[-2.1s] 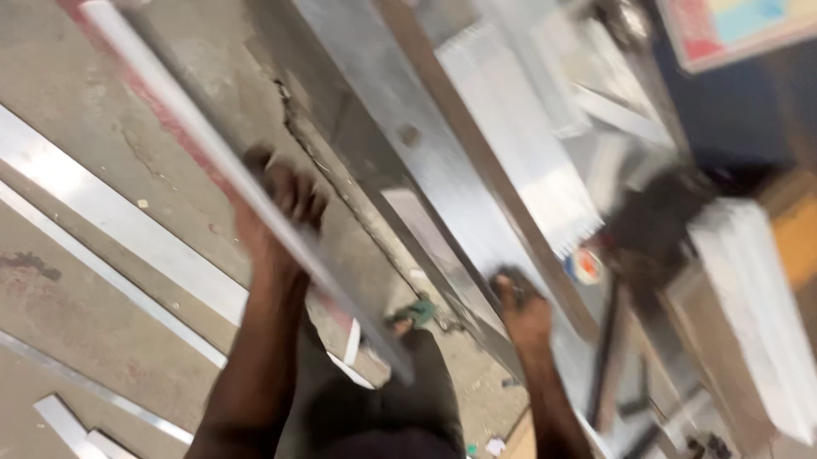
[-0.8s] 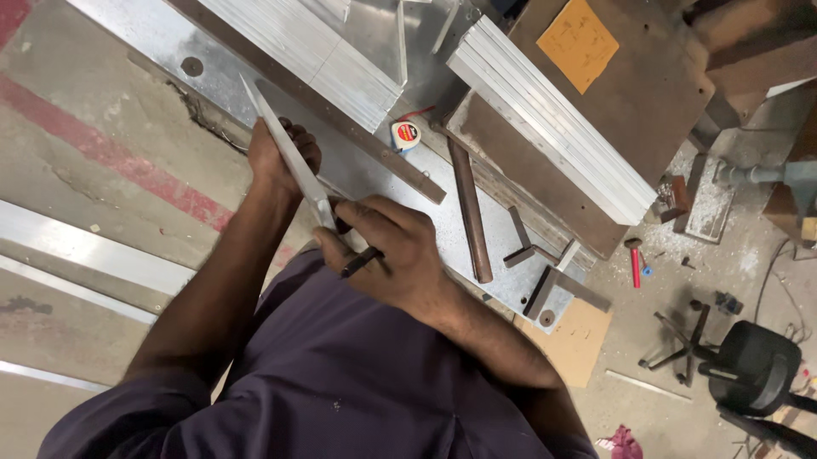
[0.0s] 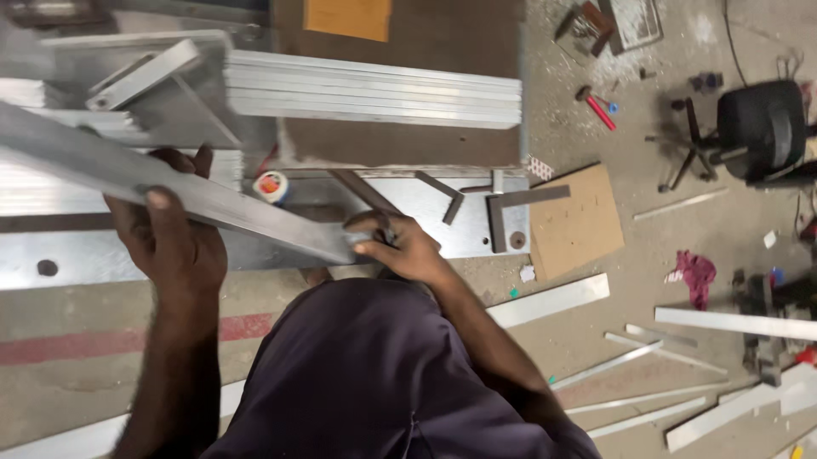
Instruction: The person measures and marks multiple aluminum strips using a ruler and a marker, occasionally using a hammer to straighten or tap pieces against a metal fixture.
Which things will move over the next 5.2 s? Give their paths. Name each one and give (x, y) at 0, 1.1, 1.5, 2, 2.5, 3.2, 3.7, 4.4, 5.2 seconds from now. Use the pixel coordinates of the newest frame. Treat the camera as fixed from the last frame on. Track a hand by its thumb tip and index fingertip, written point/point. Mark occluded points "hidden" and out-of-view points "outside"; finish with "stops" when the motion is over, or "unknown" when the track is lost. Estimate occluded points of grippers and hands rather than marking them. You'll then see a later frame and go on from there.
long flat aluminum strip: (172, 189) (343, 121) (336, 118) (335, 119) (341, 122) (359, 139) (358, 140) (360, 139) (349, 129)
black marker pen: (388, 236) (497, 130) (502, 130) (503, 137) (505, 145) (505, 156) (503, 147) (501, 141) (519, 152)
left hand: (171, 197)/(131, 151) (319, 133)/(308, 79) (233, 128)/(142, 57) (224, 117)/(163, 56) (164, 64)/(173, 50) (192, 62)/(191, 61) (194, 61)/(196, 66) (197, 60)/(204, 64) (296, 226)/(305, 201)
right hand: (354, 251)/(350, 230) (472, 134)/(493, 119) (472, 131)/(491, 119) (473, 134)/(490, 121) (476, 141)/(490, 131) (474, 151)/(486, 137) (470, 151)/(507, 107) (469, 151)/(496, 104) (478, 159)/(510, 119)

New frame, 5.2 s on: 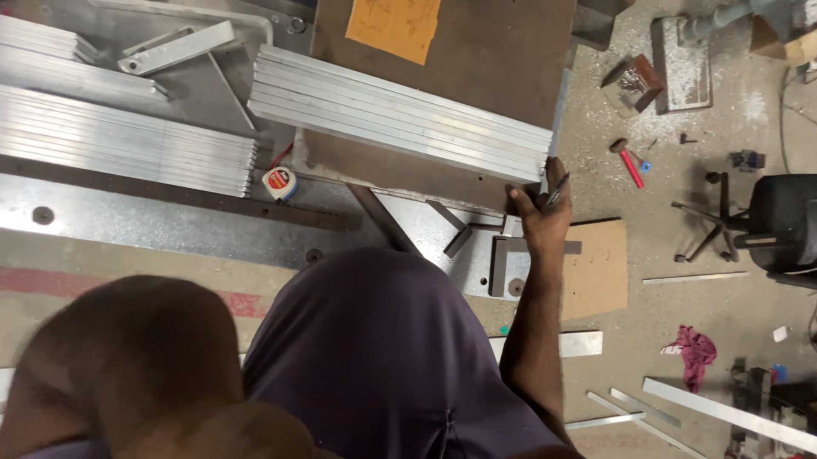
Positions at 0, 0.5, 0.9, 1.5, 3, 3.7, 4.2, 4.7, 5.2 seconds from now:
black marker pen: (554, 194) (552, 193) (549, 195) (543, 193) (540, 185) stops

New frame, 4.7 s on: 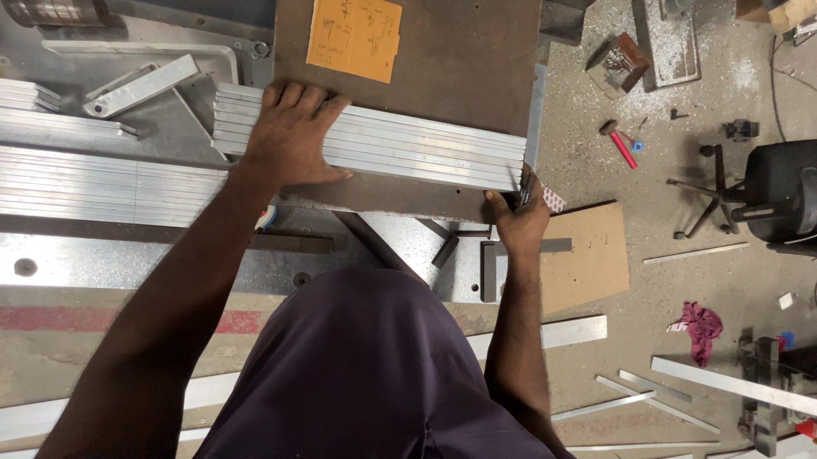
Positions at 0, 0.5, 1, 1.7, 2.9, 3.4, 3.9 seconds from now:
black marker pen: (525, 193) (525, 191) (527, 191) (525, 192) (527, 185) (524, 180) (524, 211)
left hand: (341, 179)/(340, 98) (341, 178)/(341, 96) (342, 179)/(341, 97) (344, 178)/(342, 95) (350, 172)/(363, 109) (359, 175)/(341, 93) (377, 167)/(344, 89)
right hand: (487, 192)/(520, 163) (487, 193)/(519, 164) (488, 191)/(520, 163) (489, 189)/(520, 160) (489, 187)/(515, 156) (483, 183)/(522, 151) (526, 197)/(532, 175)

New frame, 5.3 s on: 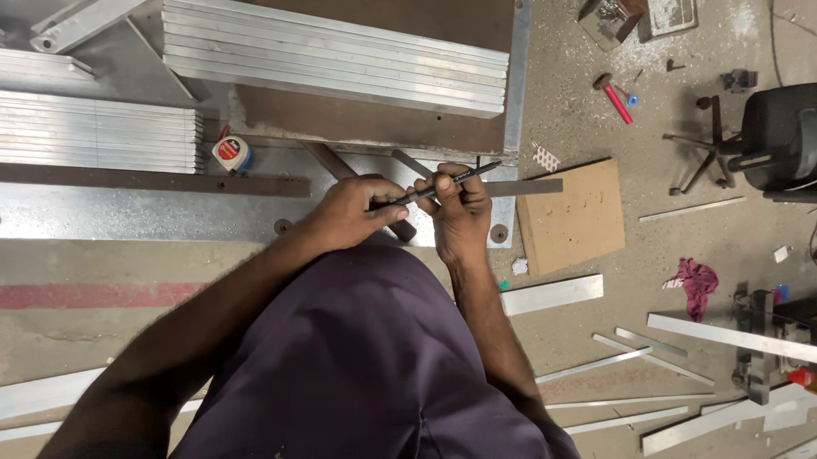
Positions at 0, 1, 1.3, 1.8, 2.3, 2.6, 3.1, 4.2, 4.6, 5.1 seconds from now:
black marker pen: (437, 189) (517, 181) (462, 233) (429, 209) (528, 160) (527, 109) stops
white, red and blue tape measure: (231, 153) (231, 153) (284, 170) (382, 202) (403, 127) (425, 78) (443, 60) (437, 52) stops
left hand: (404, 215)/(402, 204) (344, 195)/(326, 185) (242, 162)/(235, 132) (397, 227)/(370, 194) (406, 150)/(412, 132) (412, 99)/(420, 92) (418, 104)/(424, 96) (417, 108)/(420, 97) stops
right hand: (444, 179)/(442, 168) (524, 182)/(498, 171) (451, 207)/(442, 210) (411, 211)/(400, 206) (500, 154)/(499, 158) (494, 104)/(497, 104) (523, 84)/(504, 81) (476, 106)/(478, 97) stops

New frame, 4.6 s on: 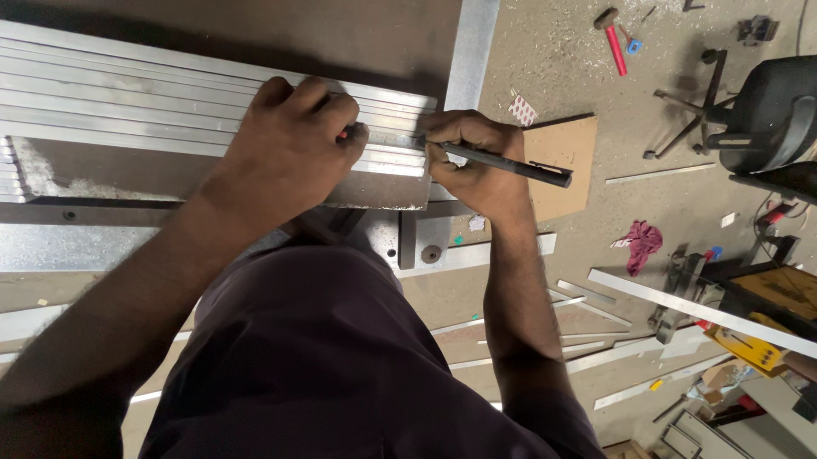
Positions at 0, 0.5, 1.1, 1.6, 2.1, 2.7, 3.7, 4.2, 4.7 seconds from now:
black marker pen: (497, 161) (499, 159) (498, 156) (497, 156) (517, 172) (555, 169) (566, 171) (565, 169) (538, 195)
white, red and blue tape measure: (342, 133) (343, 132) (345, 131) (347, 131) (366, 134) (348, 124) (342, 124) (348, 119) (291, 150)
left hand: (351, 146)/(351, 129) (349, 145)/(349, 130) (353, 144)/(350, 130) (356, 143)/(353, 129) (372, 149)/(379, 132) (343, 137)/(357, 121) (343, 140)/(352, 126) (349, 131)/(355, 122) (296, 174)/(311, 153)
right hand: (435, 150)/(436, 139) (433, 151)/(432, 136) (431, 144)/(434, 131) (434, 143)/(435, 130) (449, 139)/(460, 135) (499, 130)/(512, 127) (507, 132)/(521, 128) (511, 132)/(522, 129) (469, 166)/(487, 153)

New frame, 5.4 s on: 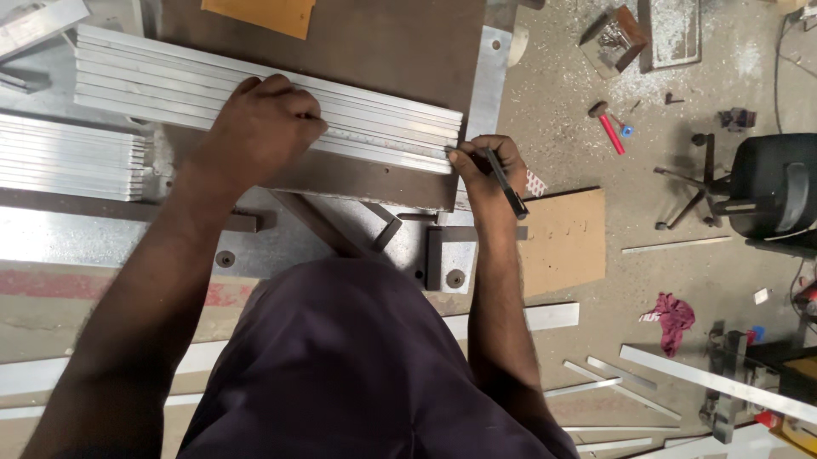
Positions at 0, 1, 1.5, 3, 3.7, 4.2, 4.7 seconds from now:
black marker pen: (504, 182) (505, 179) (497, 180) (510, 172) (426, 134) (425, 125) (389, 122)
white, red and blue tape measure: (304, 122) (255, 106) (262, 110) (271, 101) (275, 111) stops
left hand: (300, 134)/(307, 129) (250, 118)/(261, 117) (261, 122)/(261, 128) (265, 111)/(275, 110) (283, 119)/(276, 112) stops
right hand: (452, 152)/(471, 144) (454, 149)/(468, 147) (457, 146)/(467, 148) (492, 110)/(471, 109) (372, 124)/(371, 117) (361, 118)/(361, 113) (335, 122)/(335, 110)

